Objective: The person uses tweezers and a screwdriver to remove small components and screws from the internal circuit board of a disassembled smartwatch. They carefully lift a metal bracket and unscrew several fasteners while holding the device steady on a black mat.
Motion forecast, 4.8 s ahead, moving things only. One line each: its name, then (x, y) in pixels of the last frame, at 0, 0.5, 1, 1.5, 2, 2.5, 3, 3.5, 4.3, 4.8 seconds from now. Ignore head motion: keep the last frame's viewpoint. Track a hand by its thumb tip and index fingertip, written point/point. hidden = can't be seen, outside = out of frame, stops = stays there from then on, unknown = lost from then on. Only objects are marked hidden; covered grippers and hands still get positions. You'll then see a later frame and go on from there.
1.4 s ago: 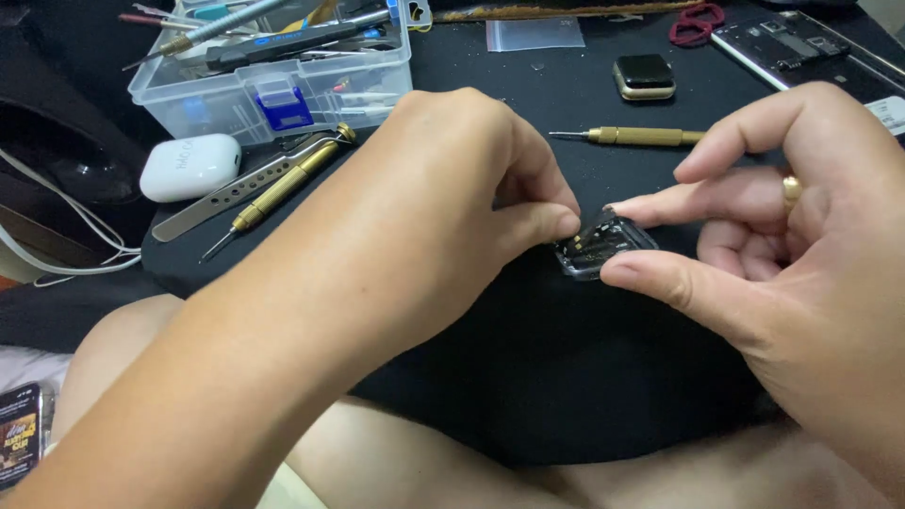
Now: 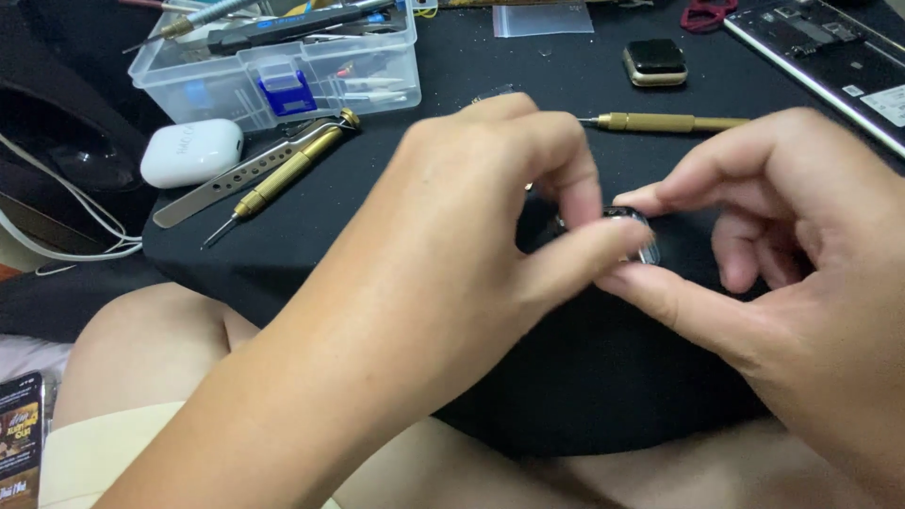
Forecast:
opened smartwatch case: (622, 238) (614, 239) (618, 243) (617, 244) (618, 244) (626, 249) (648, 223) (660, 219) (614, 229) (613, 224)
left hand: (630, 238)/(580, 241) (569, 218)/(576, 230) (577, 227)/(577, 241) (576, 231)/(580, 245) (575, 230)/(583, 246) (607, 257)/(577, 252) (626, 244)/(581, 227) (634, 239)/(591, 229) (595, 268)/(558, 253) (598, 275)/(615, 242)

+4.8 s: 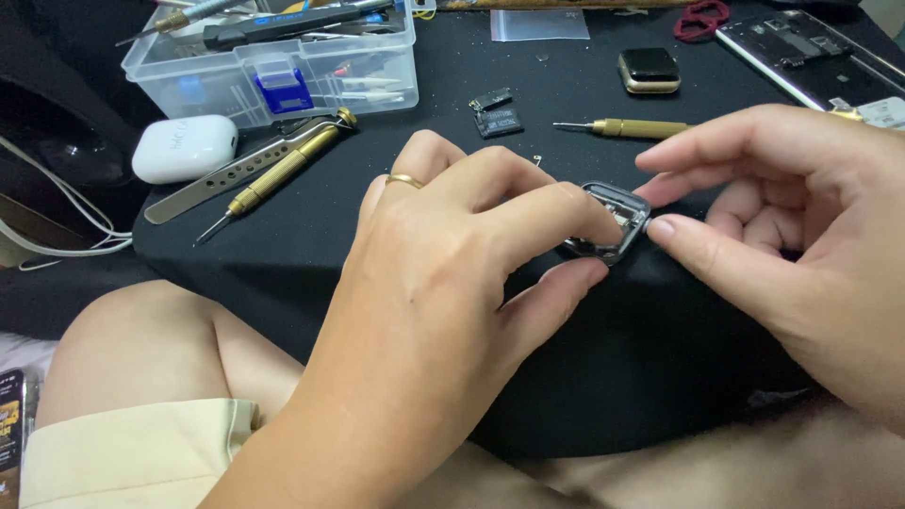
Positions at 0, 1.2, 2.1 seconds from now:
opened smartwatch case: (607, 222) (630, 226) (630, 226)
gold precision screwdriver: (279, 173) (279, 173) (390, 58)
left hand: (592, 270)/(609, 237) (309, 171)/(285, 154) (373, 6)/(337, 16)
right hand: (646, 223)/(637, 162) (622, 275)/(613, 173) (617, 260)/(644, 189)

